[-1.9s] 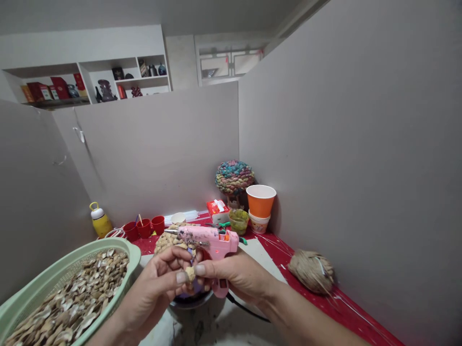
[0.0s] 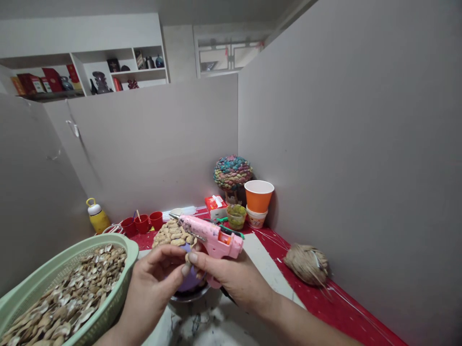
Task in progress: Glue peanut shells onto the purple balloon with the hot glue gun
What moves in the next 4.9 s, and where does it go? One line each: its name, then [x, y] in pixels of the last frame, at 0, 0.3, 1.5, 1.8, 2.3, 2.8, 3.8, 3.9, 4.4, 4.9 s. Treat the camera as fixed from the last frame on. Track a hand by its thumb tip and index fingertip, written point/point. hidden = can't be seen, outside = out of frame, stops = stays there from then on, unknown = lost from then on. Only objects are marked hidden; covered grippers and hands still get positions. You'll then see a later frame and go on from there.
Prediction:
pink hot glue gun: [210, 236] [211, 236] [207, 239] [210, 239] [218, 239] [218, 259] [215, 259] stops
peanut shell piece: [188, 259] [186, 255] [183, 270] [182, 274] [163, 244] [167, 248] stops
left hand: [190, 264]/[185, 257] [185, 259]/[181, 250] [181, 276]/[169, 271] [180, 283]/[167, 285] [160, 244]/[158, 239] [162, 249]/[163, 244] [166, 250]/[163, 243] [166, 249]/[163, 243] [166, 251]/[162, 242] [164, 249]/[159, 240]
right hand: [187, 254]/[198, 262] [187, 252]/[194, 255] [188, 265]/[189, 266] [190, 259]/[192, 265] [200, 259]/[189, 243] [201, 272]/[222, 274] [199, 269]/[226, 271] stops

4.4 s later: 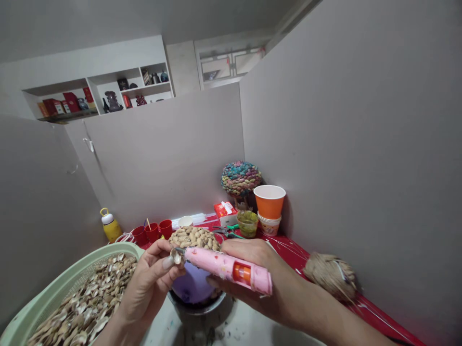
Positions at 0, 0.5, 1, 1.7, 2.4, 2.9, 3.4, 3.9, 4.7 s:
peanut shell piece: [177, 256] [176, 255] [175, 254] [170, 250] [171, 249] [170, 249] [169, 248] [170, 249] [177, 255]
left hand: [175, 260]/[172, 251] [174, 258]/[169, 249] [173, 258]/[168, 245] [170, 256]/[164, 241] [170, 256]/[163, 243] [169, 255]/[162, 242] [169, 253]/[161, 241] [171, 254]/[163, 242] [171, 256]/[164, 244]

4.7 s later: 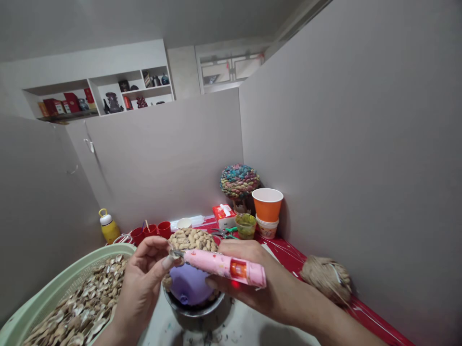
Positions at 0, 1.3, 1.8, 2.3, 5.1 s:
peanut shell piece: [177, 256] [173, 254] [170, 249] [168, 250] [153, 296]
left hand: [171, 257]/[164, 245] [168, 255]/[162, 244] [165, 253]/[156, 244] [164, 253]/[156, 244] [146, 278]/[132, 264]
right hand: [205, 283]/[227, 284] [204, 279]/[221, 284] [204, 280]/[222, 288] [206, 280]/[232, 284] [209, 267]/[214, 274]

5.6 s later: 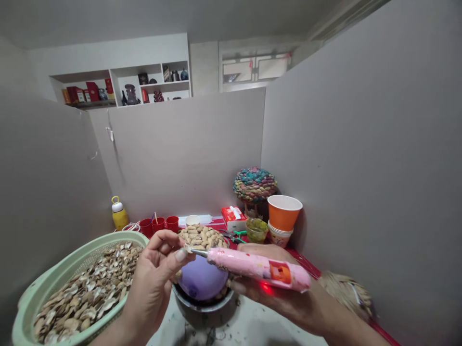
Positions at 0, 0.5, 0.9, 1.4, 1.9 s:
right hand: [227, 282]/[216, 270] [224, 279]/[222, 280] [226, 276]/[227, 285] [226, 275]/[227, 283] [227, 275]/[235, 284]

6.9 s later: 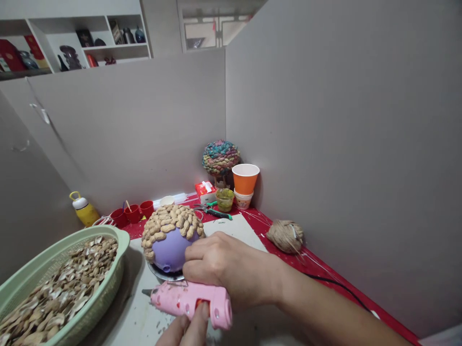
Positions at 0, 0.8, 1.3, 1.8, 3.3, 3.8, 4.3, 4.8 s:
pink hot glue gun: [190, 301] [200, 280] [229, 244] [226, 240] [225, 243] [225, 245] [223, 247] [222, 251]
peanut shell piece: hidden hidden [155, 260] [158, 256] [150, 252] stops
right hand: [194, 294]/[205, 290] [202, 277]/[216, 276] [235, 293]/[227, 260] [224, 279]/[228, 256] [212, 278]/[224, 259] [213, 282]/[228, 259] [211, 287]/[214, 264] [208, 287]/[223, 262]

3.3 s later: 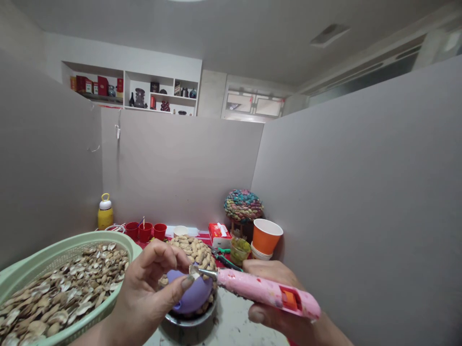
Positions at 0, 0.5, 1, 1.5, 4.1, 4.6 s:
pink hot glue gun: [261, 291] [262, 293] [261, 294] [259, 298] [226, 284] [226, 275]
right hand: [253, 318]/[253, 310] [254, 323]/[258, 311] [252, 327]/[244, 310] [249, 326]/[253, 312] [229, 284]/[224, 285] [230, 275]/[225, 276]

